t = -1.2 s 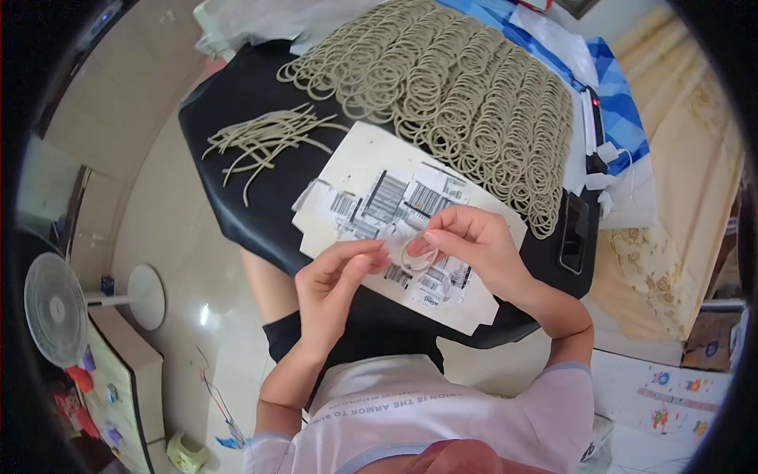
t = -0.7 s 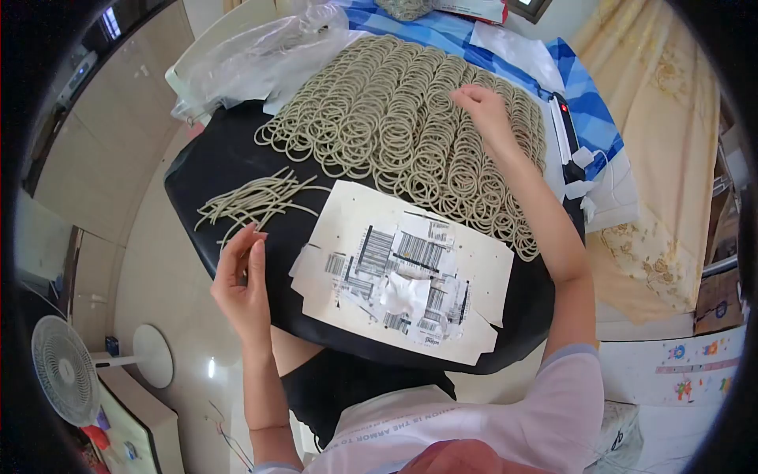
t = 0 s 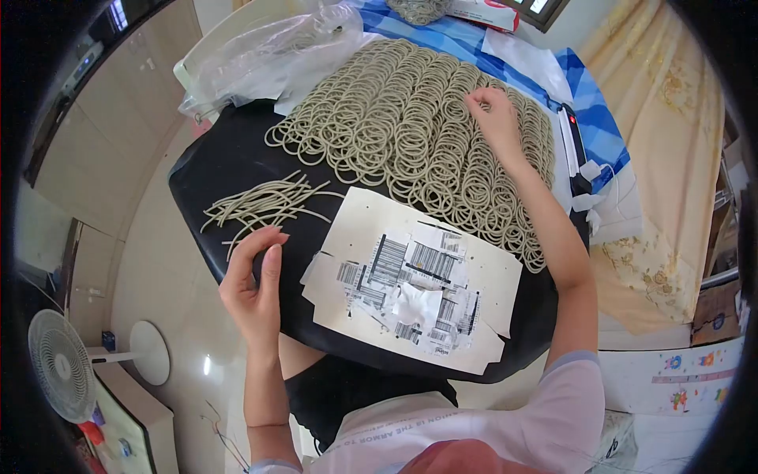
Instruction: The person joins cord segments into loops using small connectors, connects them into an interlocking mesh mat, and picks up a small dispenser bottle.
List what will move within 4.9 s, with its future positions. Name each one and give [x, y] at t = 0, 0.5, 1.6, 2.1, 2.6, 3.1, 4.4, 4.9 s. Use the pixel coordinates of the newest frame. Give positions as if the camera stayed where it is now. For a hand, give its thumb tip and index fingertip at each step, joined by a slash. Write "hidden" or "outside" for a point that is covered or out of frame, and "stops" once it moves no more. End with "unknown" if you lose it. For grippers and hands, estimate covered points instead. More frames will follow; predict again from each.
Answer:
small white dispenser bottle: [584, 203] [584, 203] [584, 203] [584, 203] [584, 203] [588, 195] [466, 303] [466, 305]
left hand: [274, 247]/[274, 235] [271, 242]/[273, 230] [261, 255]/[269, 237] outside outside outside [288, 270]/[301, 254] [291, 271]/[301, 257]
right hand: [469, 99]/[472, 99] [468, 107]/[472, 107] [477, 106]/[480, 105] [596, 201]/[593, 194] [584, 198]/[595, 196] [585, 192]/[587, 198] [460, 317]/[458, 294] [460, 318]/[460, 295]

